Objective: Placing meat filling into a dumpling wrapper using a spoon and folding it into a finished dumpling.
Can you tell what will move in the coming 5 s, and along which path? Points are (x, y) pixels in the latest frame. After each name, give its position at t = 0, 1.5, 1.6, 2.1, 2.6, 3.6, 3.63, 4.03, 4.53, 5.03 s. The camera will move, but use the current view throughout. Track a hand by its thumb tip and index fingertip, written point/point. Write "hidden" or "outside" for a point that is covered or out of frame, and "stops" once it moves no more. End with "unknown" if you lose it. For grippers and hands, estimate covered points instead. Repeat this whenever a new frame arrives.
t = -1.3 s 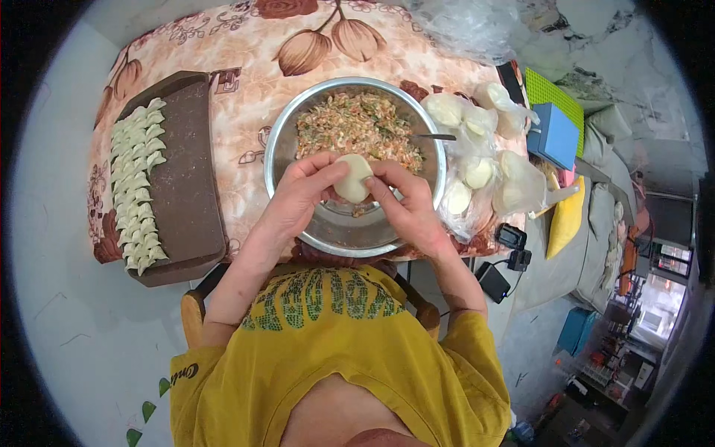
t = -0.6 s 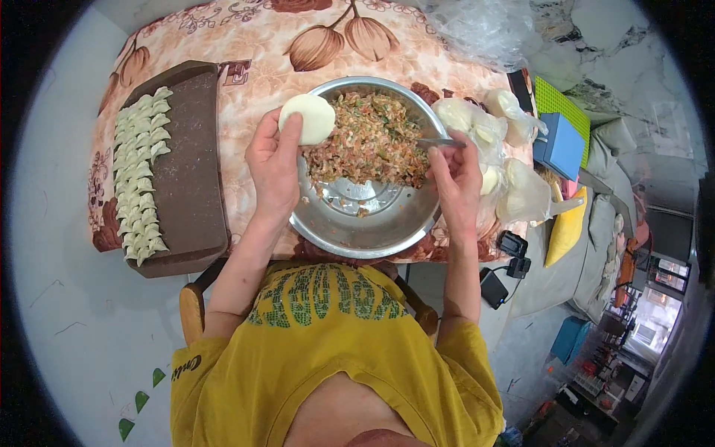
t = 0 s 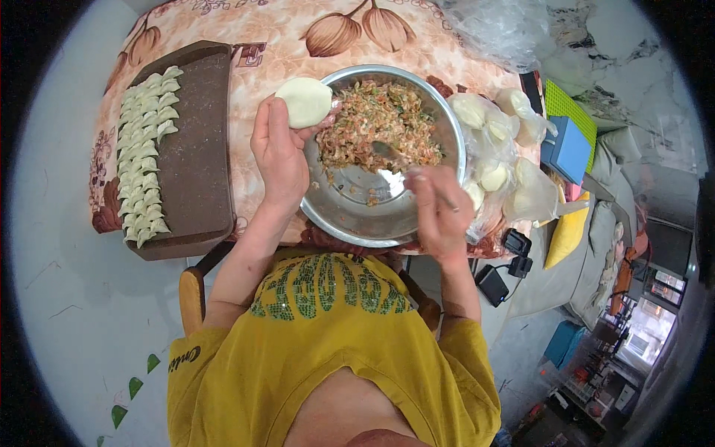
round white dumpling wrapper: (304, 102) (319, 101) (332, 109) (352, 130) (351, 133) (349, 130) (350, 130) (352, 133) (353, 136) (347, 130)
metal spoon: (411, 172) (395, 178) (407, 169) (395, 160) (424, 152) (426, 167) (426, 168) (407, 170) (417, 163) (409, 160)
left hand: (278, 101)/(297, 91) (310, 106)/(317, 90) (319, 111)/(328, 95) (350, 137)/(358, 122) (349, 128)/(358, 121) (345, 127)/(354, 121) (344, 126)/(353, 120) (345, 127)/(354, 118) (349, 134)/(358, 123) (342, 125)/(349, 116)
right hand: (414, 182)/(417, 174) (419, 163)/(403, 171) (437, 155)/(420, 163) (398, 164)/(401, 156) (450, 157)/(439, 149) (433, 180)/(434, 173) (432, 180)/(432, 173) (412, 180)/(413, 174) (425, 172)/(425, 170) (420, 177)/(421, 172)

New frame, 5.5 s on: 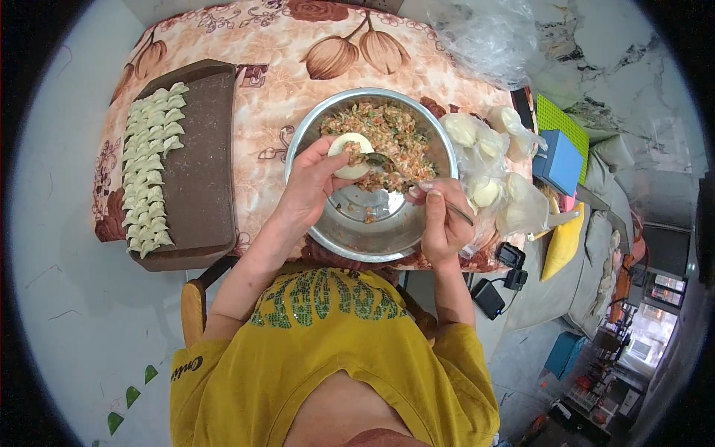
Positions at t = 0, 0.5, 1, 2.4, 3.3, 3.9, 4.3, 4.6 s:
round white dumpling wrapper: (352, 155) (354, 159) (354, 162) (332, 143) (349, 152) (347, 152) (349, 153) (341, 148)
metal spoon: (413, 184) (408, 177) (393, 187) (387, 213) (387, 174) (378, 186) (394, 178) (418, 152)
left hand: (345, 152)/(354, 141) (353, 160)/(361, 143) (356, 161)/(362, 148) (330, 143)/(335, 126) (339, 154)/(354, 135) (340, 157)/(351, 134) (341, 156)/(353, 136) (336, 151)/(346, 132)
right hand: (423, 193)/(421, 190) (422, 184)/(416, 180) (398, 198)/(399, 187) (397, 207)/(393, 211) (421, 179)/(416, 171) (392, 195)/(390, 186) (407, 188)/(403, 180) (417, 153)/(418, 149)

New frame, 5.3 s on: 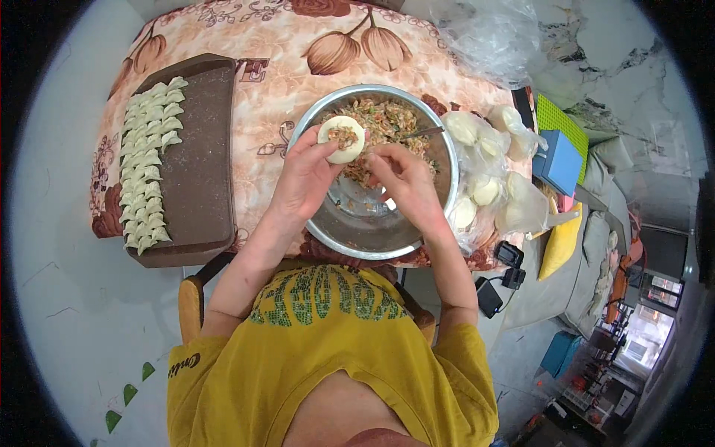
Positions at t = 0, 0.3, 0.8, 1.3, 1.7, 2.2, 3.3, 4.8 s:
round white dumpling wrapper: (341, 139) (343, 140) (353, 142) (352, 139) (348, 147) (356, 154) (356, 155) (359, 160)
left hand: (333, 141)/(342, 122) (333, 141)/(342, 124) (339, 139)/(349, 126) (346, 129)/(353, 119) (346, 133)/(351, 123) (353, 145)/(356, 134) (354, 144)/(354, 136) (357, 147)/(355, 141)
right hand: (373, 155)/(371, 162) (359, 146)/(359, 149) (361, 130)/(365, 132) (362, 129)/(366, 125) (360, 138)/(364, 133) (367, 143)/(369, 138) (365, 143)/(370, 135) (368, 151)/(373, 145)

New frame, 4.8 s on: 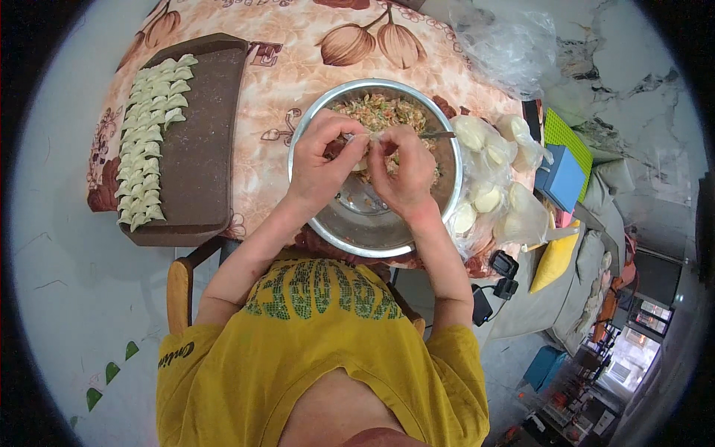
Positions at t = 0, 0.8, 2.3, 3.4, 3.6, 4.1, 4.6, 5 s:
round white dumpling wrapper: (364, 153) (368, 153) (366, 149) (360, 137) stops
left hand: (363, 140)/(362, 134) (362, 146)/(363, 136) (351, 150)/(366, 118) (361, 147)/(366, 119) (358, 149)/(364, 118) (358, 156)/(367, 121) (354, 151)/(361, 118) (358, 152)/(365, 123)
right hand: (374, 145)/(380, 139) (373, 148)/(381, 140) (377, 141)/(383, 134) (374, 153)/(371, 135) (370, 151)/(370, 137) (377, 146)/(386, 133) (370, 155)/(374, 144) (371, 160)/(370, 150)

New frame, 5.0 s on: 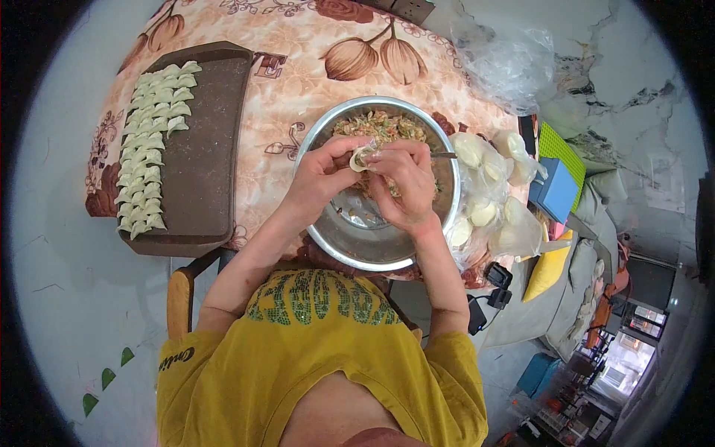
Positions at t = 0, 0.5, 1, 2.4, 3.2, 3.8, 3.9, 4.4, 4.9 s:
round white dumpling wrapper: (362, 158) (365, 157) (350, 149) (348, 150) (354, 152) (360, 156) (362, 156) (356, 152) (364, 156)
left hand: (362, 169)/(368, 140) (364, 170)/(372, 141) (348, 153)/(354, 132) (348, 153)/(356, 136) (354, 158)/(362, 142) (360, 166)/(370, 141) (361, 167)/(372, 138) (356, 163)/(361, 127) (362, 168)/(368, 135)
right hand: (374, 176)/(374, 168) (378, 166)/(389, 152) (368, 168)/(379, 153) (368, 165)/(374, 153) (371, 164)/(376, 157) (373, 161)/(380, 156) (375, 160)/(381, 156) (371, 162)/(376, 154) (377, 163)/(380, 159)

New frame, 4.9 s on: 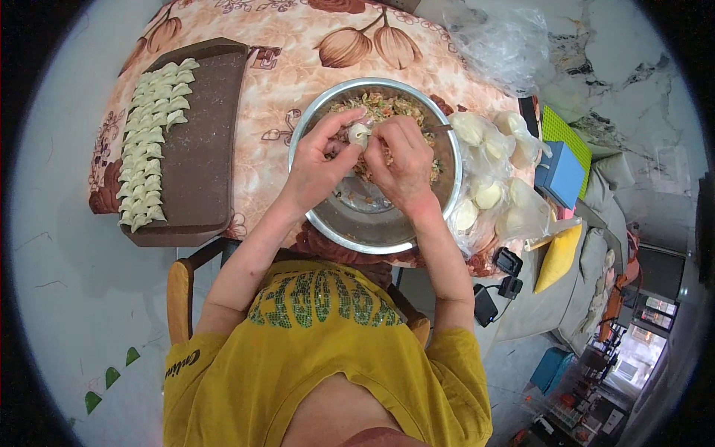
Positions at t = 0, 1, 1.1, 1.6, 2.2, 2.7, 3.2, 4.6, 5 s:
round white dumpling wrapper: (359, 135) (360, 138) (359, 137) (356, 142) (356, 142) (359, 146) (358, 152) (355, 126) (355, 126)
left hand: (357, 147)/(362, 114) (356, 148)/(365, 122) (356, 146)/(364, 121) (354, 146)/(362, 126) (353, 142)/(360, 128) (358, 147)/(364, 132) (361, 146)/(365, 129) (353, 140)/(352, 112) (353, 143)/(353, 111)

